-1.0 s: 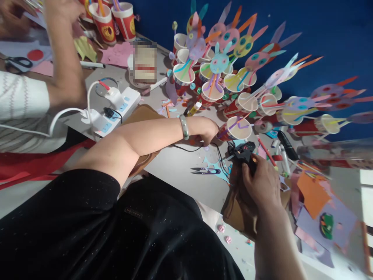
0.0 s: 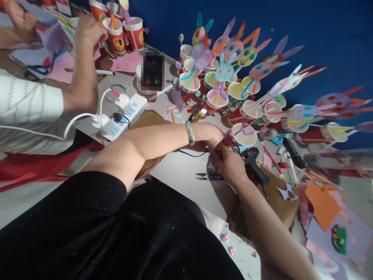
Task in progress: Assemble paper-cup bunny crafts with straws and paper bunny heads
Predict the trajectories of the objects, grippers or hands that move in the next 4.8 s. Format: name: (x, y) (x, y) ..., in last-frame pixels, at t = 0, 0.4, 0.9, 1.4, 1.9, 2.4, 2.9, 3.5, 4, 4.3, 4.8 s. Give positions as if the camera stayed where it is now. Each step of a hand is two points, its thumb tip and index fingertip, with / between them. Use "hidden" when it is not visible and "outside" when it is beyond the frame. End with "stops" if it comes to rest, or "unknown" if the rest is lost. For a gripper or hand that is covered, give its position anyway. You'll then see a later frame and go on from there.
smartphone: (152, 71) (152, 71) (152, 71) (152, 71) (152, 71) (152, 71) (152, 71) (152, 71) (160, 71) (189, 80) (233, 153)
small lilac paper cutout: (214, 160) (213, 157) (212, 154) (228, 155) (228, 155) (230, 158) (232, 160) (231, 160) (221, 166) (224, 166) (213, 167)
left hand: (211, 153)/(213, 151) (206, 151)/(208, 149) (208, 153)/(207, 150) (221, 155)/(219, 154) (217, 150)/(213, 151) (204, 131)/(204, 129) (195, 112)/(192, 114) (164, 86)/(146, 57) (169, 94)/(149, 56) (185, 114)/(174, 51) (208, 167)/(221, 127)
right hand: (214, 153)/(214, 151) (215, 152)/(213, 152) (216, 153)/(216, 155) (226, 154)/(229, 159) (228, 154)/(230, 159) (230, 157)/(231, 161) (233, 159)/(234, 162) (232, 161)/(234, 165) (223, 165)/(224, 168) (226, 165)/(227, 167) (215, 165)/(218, 170)

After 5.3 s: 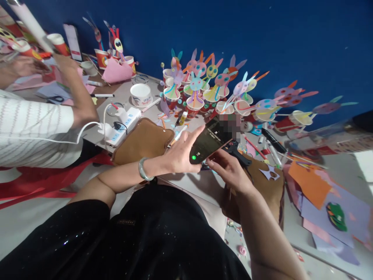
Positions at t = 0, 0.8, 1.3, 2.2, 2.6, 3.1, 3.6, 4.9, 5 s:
smartphone: (211, 140) (233, 175) (241, 180) (244, 193) (260, 196) (270, 202) (249, 197) (215, 179) (214, 178)
left hand: (199, 164)/(202, 126) (219, 210)/(236, 157) (221, 210)/(245, 163) (207, 141)/(200, 131) (212, 141)/(210, 122) (219, 140)/(219, 125) (218, 139)/(220, 122) (211, 137)/(218, 123) (212, 136)/(219, 122)
right hand: (206, 161)/(203, 155) (222, 183)/(226, 173) (247, 191)/(236, 172) (251, 208)/(239, 189) (260, 212)/(251, 195) (267, 209)/(261, 199) (250, 206)/(241, 192) (228, 192)/(224, 182) (226, 192)/(223, 181)

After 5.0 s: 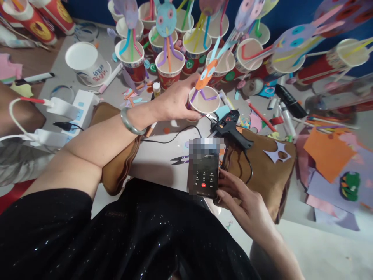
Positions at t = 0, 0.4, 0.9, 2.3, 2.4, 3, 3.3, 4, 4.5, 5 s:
red paper cup with orange bunny head and purple straws: (203, 102) (203, 101) (203, 102) (209, 109) (211, 108) (224, 112) (225, 112) (228, 109) (225, 110) (228, 106)
small lilac paper cutout: (187, 145) (187, 145) (187, 145) (187, 145) (187, 145) (187, 145) (187, 145) hidden hidden (194, 133)
left hand: (199, 115)/(207, 90) (199, 118)/(210, 90) (198, 117)/(220, 85) (207, 128)/(235, 66) (208, 129)/(234, 69) (210, 118)/(205, 114) (214, 121)/(207, 117) (187, 140)/(189, 140) (189, 139)/(189, 142) (190, 131)/(191, 132)
right hand: (218, 188)/(215, 170) (224, 181)/(220, 164) (219, 196)/(219, 192) (202, 107)/(198, 105) (205, 106)/(201, 104) (222, 101)/(219, 97) (223, 101)/(220, 97) (224, 99)/(224, 94) (222, 101)/(222, 96) (226, 98)/(225, 95)

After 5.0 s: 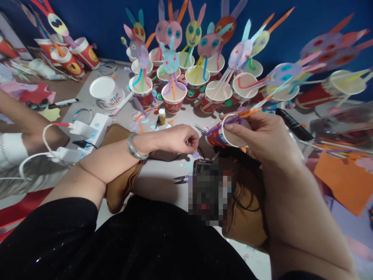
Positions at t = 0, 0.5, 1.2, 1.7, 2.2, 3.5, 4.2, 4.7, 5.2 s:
small lilac paper cutout: (195, 154) (209, 132) (207, 126) (208, 126) (209, 129) hidden (212, 129) (211, 129) (208, 128)
left hand: (192, 152)/(192, 152) (208, 132)/(203, 130) (201, 125)/(201, 124) (203, 124)/(200, 123) (204, 126)/(203, 121) (205, 131)/(216, 125) (206, 134)/(217, 125) (209, 131)/(213, 119) (211, 130)/(205, 127)
right hand: (223, 125)/(223, 121) (224, 123)/(226, 117) (227, 118)/(228, 116) (227, 118)/(230, 114) (229, 117)/(229, 111) (228, 118)/(229, 110) (229, 116)/(228, 110) (225, 119)/(228, 114) (225, 117)/(228, 114)

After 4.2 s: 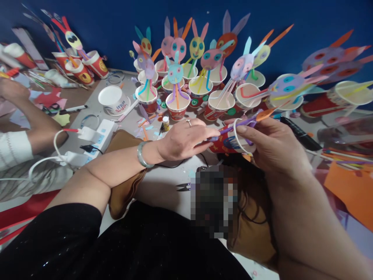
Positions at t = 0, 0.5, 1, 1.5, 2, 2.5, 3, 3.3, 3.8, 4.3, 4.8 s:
small lilac paper cutout: (214, 138) (213, 137) (211, 137) (210, 137) (209, 134) (207, 134) (207, 131) (209, 133) (210, 135) stops
left hand: (208, 142)/(220, 134) (212, 140)/(216, 128) (214, 139)/(208, 135) (213, 137)/(205, 134) (209, 133)/(209, 130) (209, 133)/(205, 132) (212, 133)/(204, 127) (212, 134)/(205, 130) (223, 133)/(205, 135) (224, 137)/(205, 134) (223, 135)/(213, 134)
right hand: (231, 127)/(230, 120) (227, 129)/(231, 123) (228, 127)/(231, 123) (230, 126)/(234, 123) (230, 125)/(233, 121) (232, 124)/(235, 119) (236, 122)/(241, 118) (237, 121)/(243, 118) (234, 124)/(238, 119) stops

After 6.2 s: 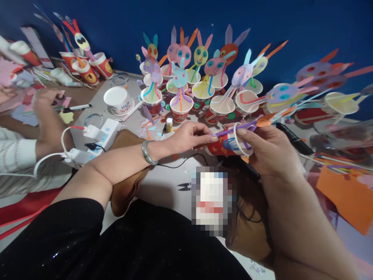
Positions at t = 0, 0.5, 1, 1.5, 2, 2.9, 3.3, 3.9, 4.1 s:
red paper cup with orange bunny head and purple straws: (229, 142) (228, 143) (229, 142) (226, 143) (209, 139) (200, 141) (194, 150) stops
small lilac paper cutout: (214, 137) (214, 136) (211, 134) (213, 133) hidden hidden (212, 137) (214, 145) (215, 147)
left hand: (226, 139)/(210, 142) (227, 137)/(208, 142) (221, 123)/(209, 136) (218, 135)/(211, 136) (201, 129)/(200, 130) (198, 124)/(197, 126) (210, 139)/(208, 140) (216, 142)/(221, 142) (218, 140)/(217, 142)
right hand: (231, 129)/(233, 127) (233, 128)/(232, 129) (235, 124)/(237, 126) (231, 130)/(229, 129) (213, 128)/(216, 125) (208, 135)/(222, 120) (224, 149)/(233, 140) (209, 147)/(212, 149) (216, 149)/(216, 151)

